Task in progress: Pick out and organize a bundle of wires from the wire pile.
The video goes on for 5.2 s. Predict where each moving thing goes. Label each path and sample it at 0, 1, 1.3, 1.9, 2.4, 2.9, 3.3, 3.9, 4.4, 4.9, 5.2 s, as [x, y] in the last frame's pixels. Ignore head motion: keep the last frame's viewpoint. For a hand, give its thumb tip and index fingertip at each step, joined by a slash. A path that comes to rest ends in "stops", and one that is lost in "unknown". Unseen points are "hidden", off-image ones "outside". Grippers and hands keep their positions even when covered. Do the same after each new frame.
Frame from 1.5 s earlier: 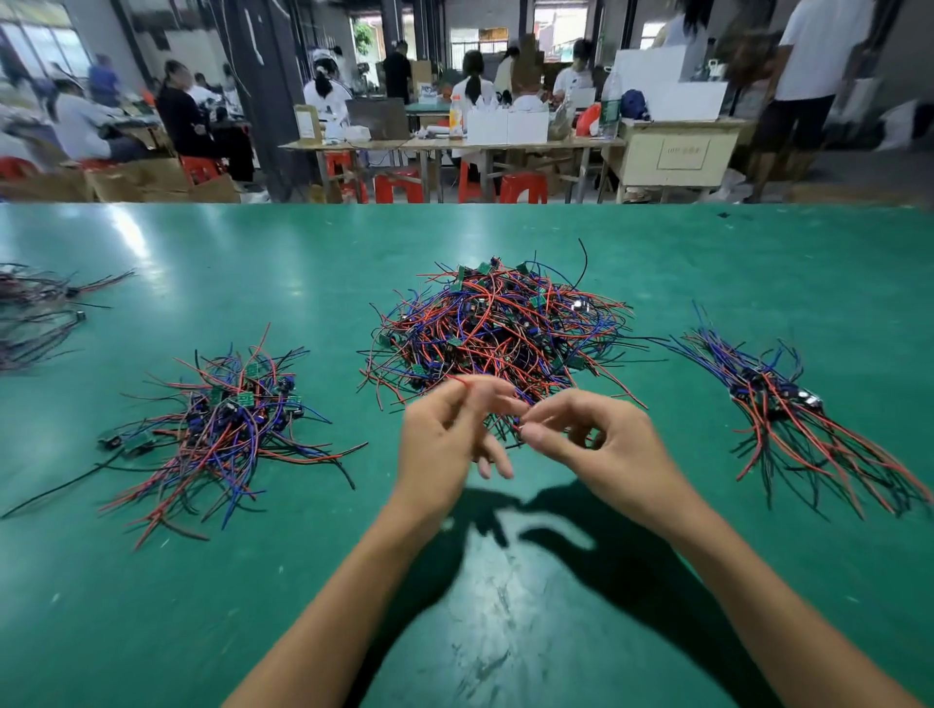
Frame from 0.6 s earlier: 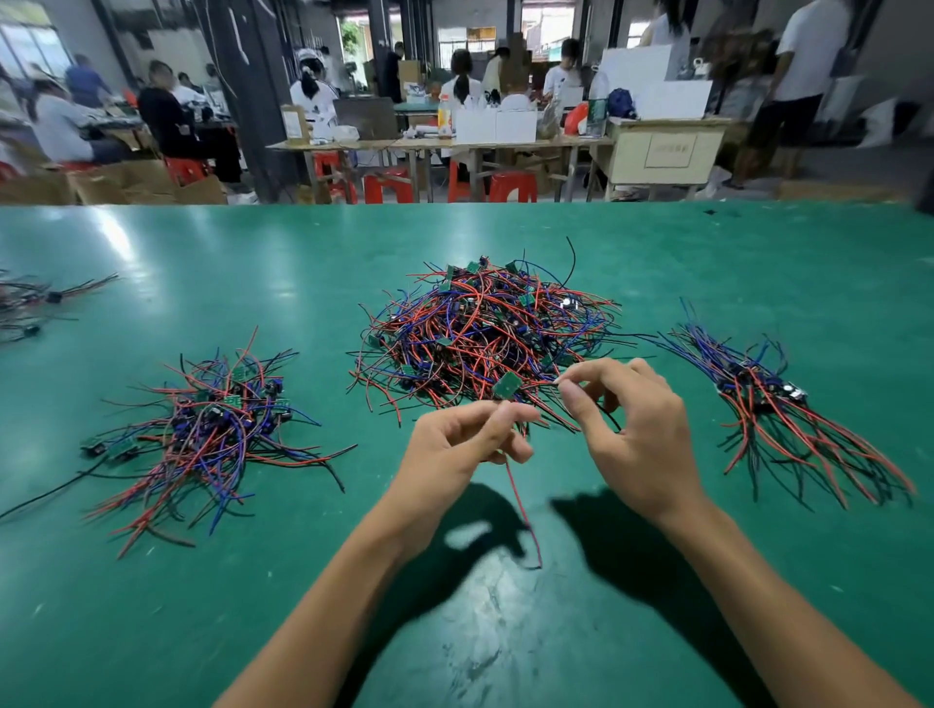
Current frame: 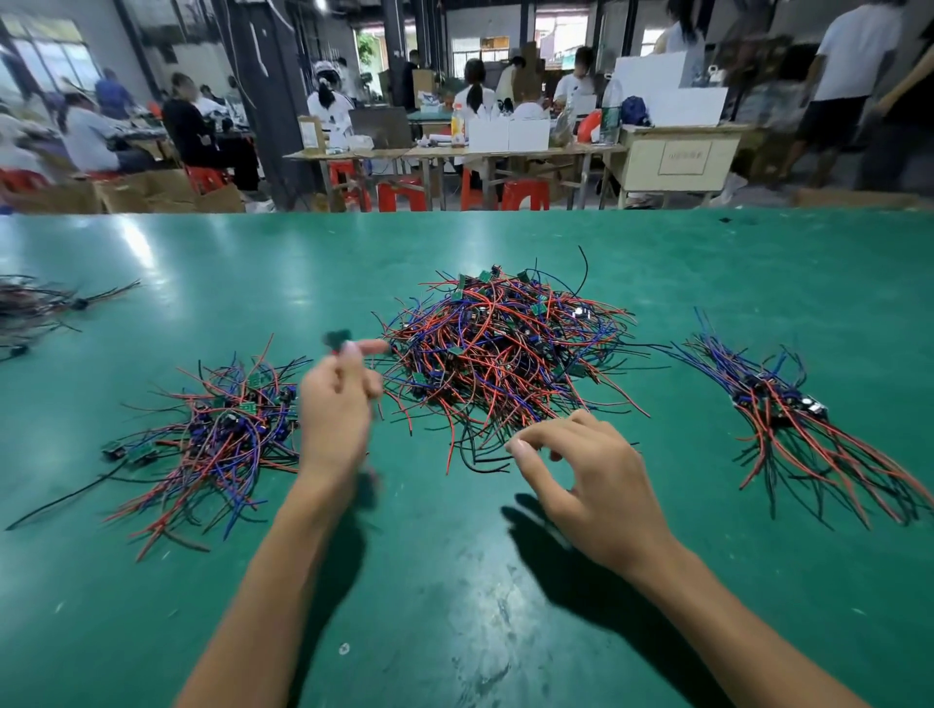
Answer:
loose black wire: [485, 467] [485, 467] [530, 517] [506, 487] [368, 353] hidden hidden hidden hidden hidden hidden
circuit board with red, black and blue wires: hidden hidden hidden hidden hidden hidden hidden hidden hidden [509, 452] [502, 434]
left hand: [345, 341]/[383, 347] [485, 449]/[441, 406] [531, 494]/[434, 395] [490, 474]/[519, 474] [372, 359]/[372, 341] [402, 404]/[380, 392] [376, 396]/[376, 406] [284, 411]/[255, 378] [453, 436]/[451, 435] [516, 465]/[512, 455] [483, 452]/[484, 406]
right hand: [519, 444]/[518, 453] [534, 450]/[545, 457] [549, 426]/[548, 433] [538, 491]/[520, 482] [543, 430]/[537, 411] [523, 474]/[514, 452] [523, 475]/[511, 463] [522, 471]/[512, 459] [529, 466]/[522, 438] [518, 453]/[506, 420] [533, 427]/[527, 422]

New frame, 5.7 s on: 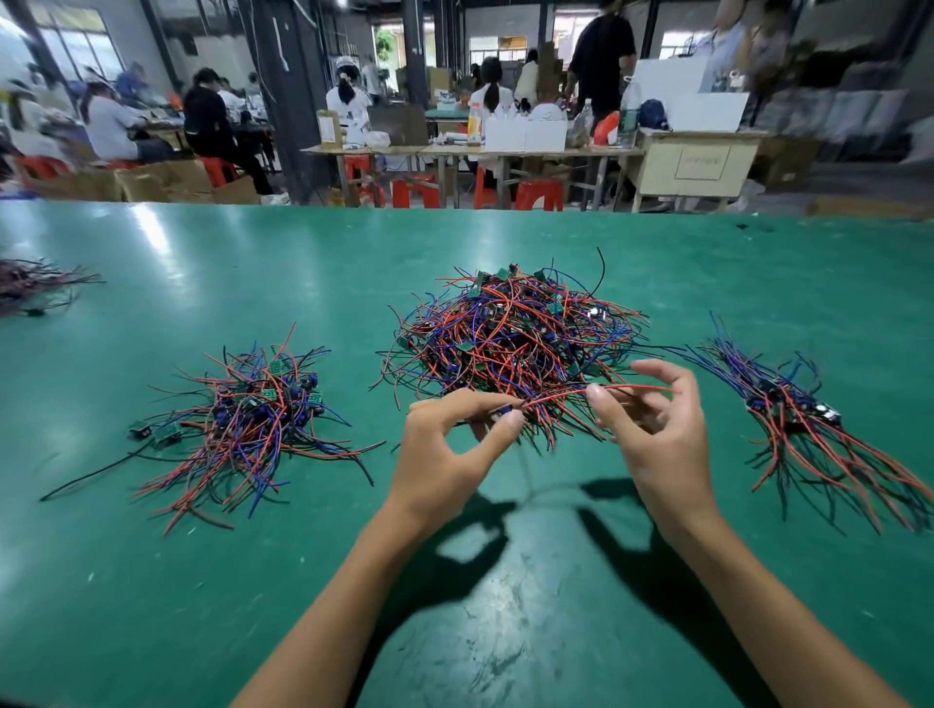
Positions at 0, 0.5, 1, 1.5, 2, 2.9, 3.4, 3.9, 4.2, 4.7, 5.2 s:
circuit board with red, black and blue wires: [511, 410] [536, 422] [553, 416] [580, 422] [540, 470] [534, 477] [538, 519] [518, 440] [508, 425] [541, 417] [570, 432]
left hand: [518, 416]/[519, 410] [525, 419]/[536, 421] [534, 449]/[542, 416] [525, 517]/[563, 448] [550, 443]/[567, 444] [550, 459]/[542, 497] [578, 489]/[576, 513] [525, 415]/[549, 413] [506, 398]/[521, 397] [528, 417]/[520, 391] [522, 412]/[530, 399]
right hand: [586, 390]/[629, 367] [558, 407]/[537, 406] [580, 397]/[566, 397] [600, 399]/[595, 389] [548, 434]/[541, 422] [565, 429]/[533, 439] [603, 413]/[600, 422] [549, 416]/[536, 415] [497, 451]/[514, 435] [556, 404]/[545, 418] [566, 407]/[570, 425]

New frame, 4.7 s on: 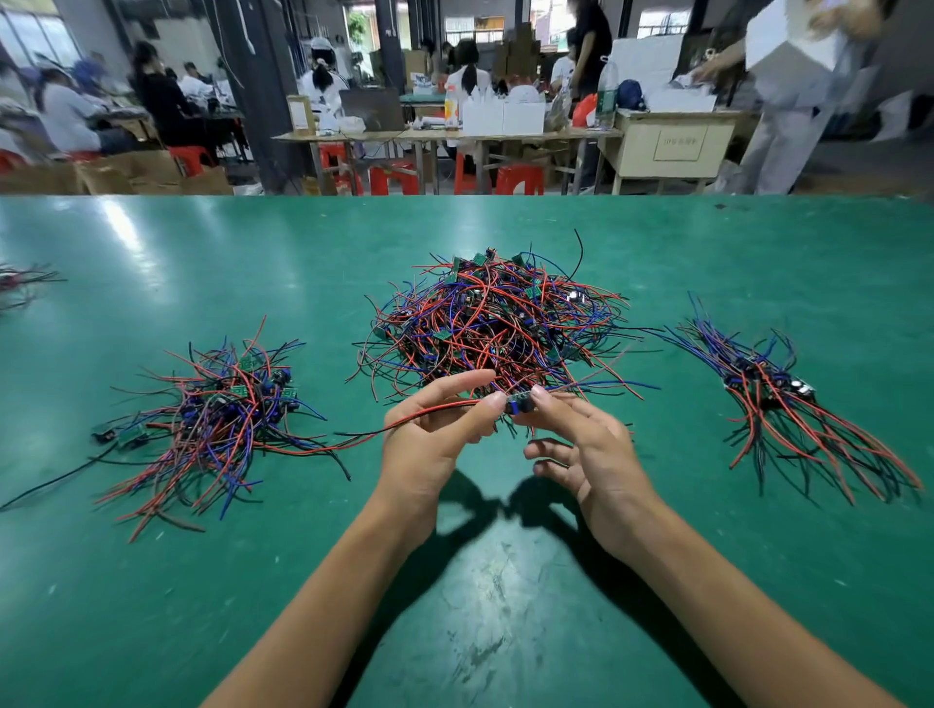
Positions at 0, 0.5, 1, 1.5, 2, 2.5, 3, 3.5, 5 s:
circuit board with red, black and blue wires: [518, 403] [548, 417] [524, 460] [521, 460] [519, 472] [523, 496] [510, 465] [598, 397] [575, 379]
left hand: [504, 403]/[497, 377] [499, 398]/[507, 385] [533, 441]/[536, 438] [529, 430]/[536, 442] [529, 441]/[539, 459] [547, 473]/[545, 492] [524, 427]/[534, 446] [508, 435]/[520, 448] [464, 399]/[460, 412]
right hand: [533, 389]/[523, 403] [543, 391]/[548, 410] [532, 399]/[535, 418] [538, 395]/[527, 407] [534, 415]/[501, 430] [591, 389]/[590, 387] [535, 396]/[511, 415] [637, 356]/[613, 362] [622, 359]/[615, 356]

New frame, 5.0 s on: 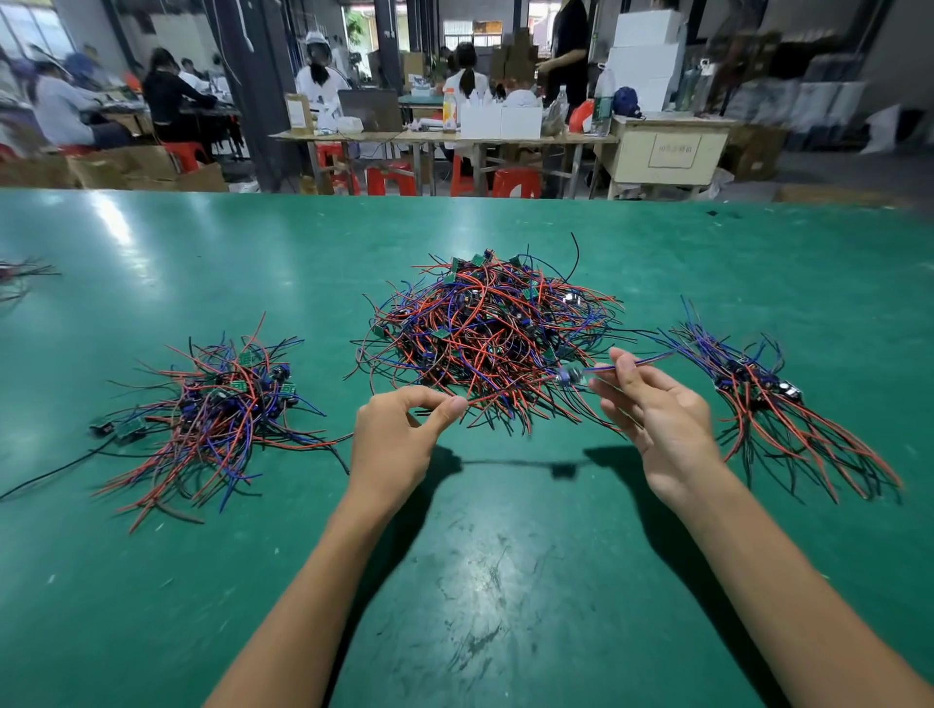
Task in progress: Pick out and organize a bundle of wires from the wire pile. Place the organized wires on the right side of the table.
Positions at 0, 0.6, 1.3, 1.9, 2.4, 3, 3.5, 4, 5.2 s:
circuit board with red, black and blue wires: [571, 377] [746, 332] hidden hidden hidden hidden hidden hidden hidden
circuit board with red, black and blue wires: hidden hidden [562, 384] [516, 384] [497, 377] [511, 390] [515, 389] [528, 433] [498, 476]
left hand: [463, 395]/[459, 408] [458, 384]/[472, 421] [467, 396]/[475, 431] [524, 423]/[510, 372] [502, 392]/[493, 375] [507, 406]/[505, 376] [503, 413]/[497, 377] [533, 393]/[557, 414] [536, 444]/[535, 461]
right hand: [617, 358]/[610, 355] [746, 254]/[732, 257] [614, 377]/[611, 379] [635, 326]/[616, 331] [586, 339]/[590, 342] [529, 376]/[514, 369] [548, 370]/[550, 359] [535, 392]/[518, 367] [570, 377]/[550, 374]

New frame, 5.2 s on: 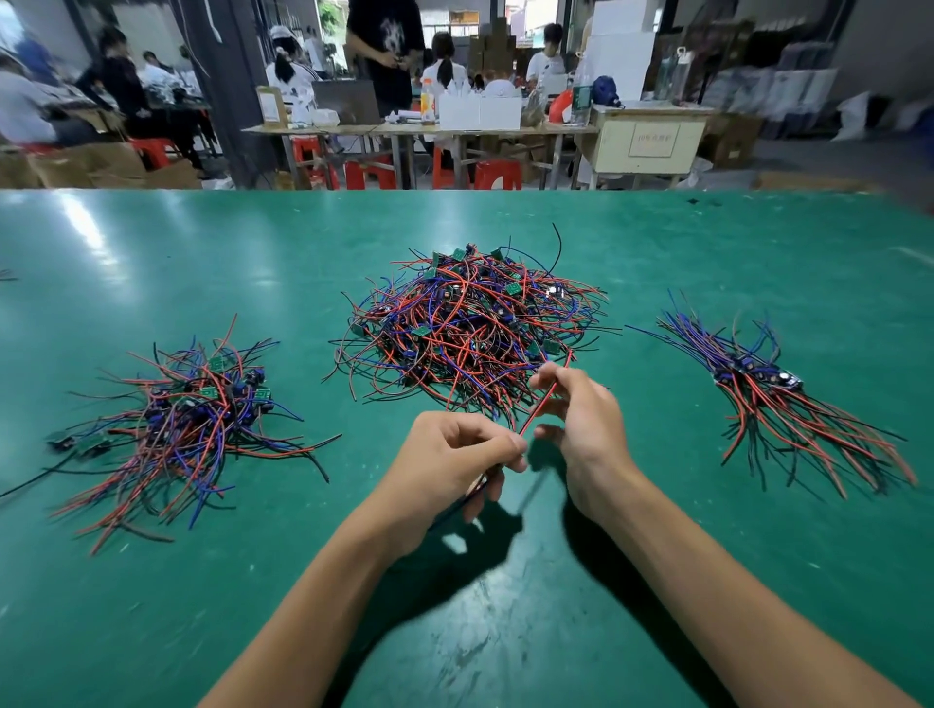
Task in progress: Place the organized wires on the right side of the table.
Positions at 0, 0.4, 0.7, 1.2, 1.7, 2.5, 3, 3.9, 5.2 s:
circuit board with red, black and blue wires: [483, 479] [477, 477] [470, 456] [474, 419] [442, 388] [506, 440] [499, 450] [485, 462] [526, 410]
left hand: [521, 444]/[521, 462] [514, 443]/[519, 458] [499, 425]/[504, 445] [499, 394]/[507, 395] [428, 367]/[428, 366] [504, 422]/[521, 419] [506, 415]/[526, 434] [500, 441]/[508, 461] [485, 437]/[497, 439]
right hand: [555, 372]/[534, 371] [569, 358]/[555, 356] [506, 383]/[473, 402] [563, 342]/[520, 353] [476, 393]/[470, 400] [513, 386]/[506, 395] [505, 398]/[498, 414] [503, 404]/[479, 412] [555, 357]/[513, 369]

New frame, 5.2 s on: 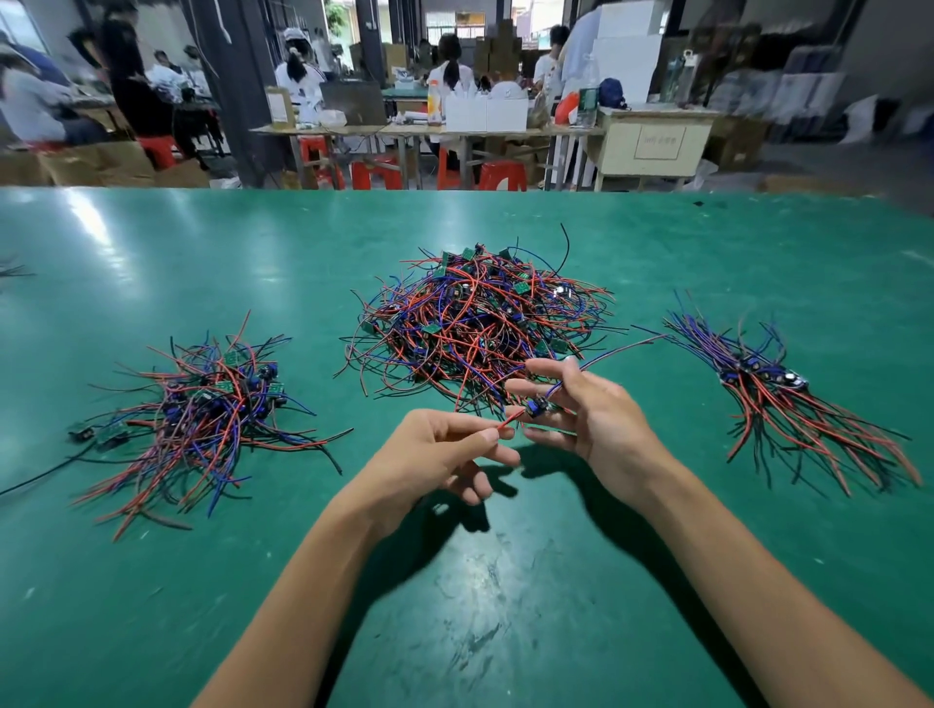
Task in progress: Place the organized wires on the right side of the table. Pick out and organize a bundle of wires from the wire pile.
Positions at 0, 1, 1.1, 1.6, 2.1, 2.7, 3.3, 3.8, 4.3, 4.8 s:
circuit board with red, black and blue wires: [536, 406] [549, 392] [549, 397] [718, 349] [758, 374] hidden hidden hidden hidden hidden
green circuit board with red and black wires: hidden hidden hidden hidden hidden hidden [512, 386] [509, 400] [503, 375] [342, 327]
left hand: [495, 432]/[507, 435] [505, 427]/[509, 426] [510, 435]/[513, 427] [490, 404]/[506, 417] [478, 400]/[494, 415] [481, 424]/[486, 398] [506, 410]/[509, 378] [512, 415]/[508, 400] [507, 403]/[482, 353] [332, 333]/[367, 322]
right hand: [564, 355]/[522, 366] [572, 354]/[558, 357] [573, 354]/[559, 350] [683, 283]/[666, 280] [727, 354]/[750, 361] [537, 375]/[534, 369] [572, 339]/[560, 341] [595, 324]/[579, 324] [587, 343]/[569, 344] [530, 366]/[513, 358]

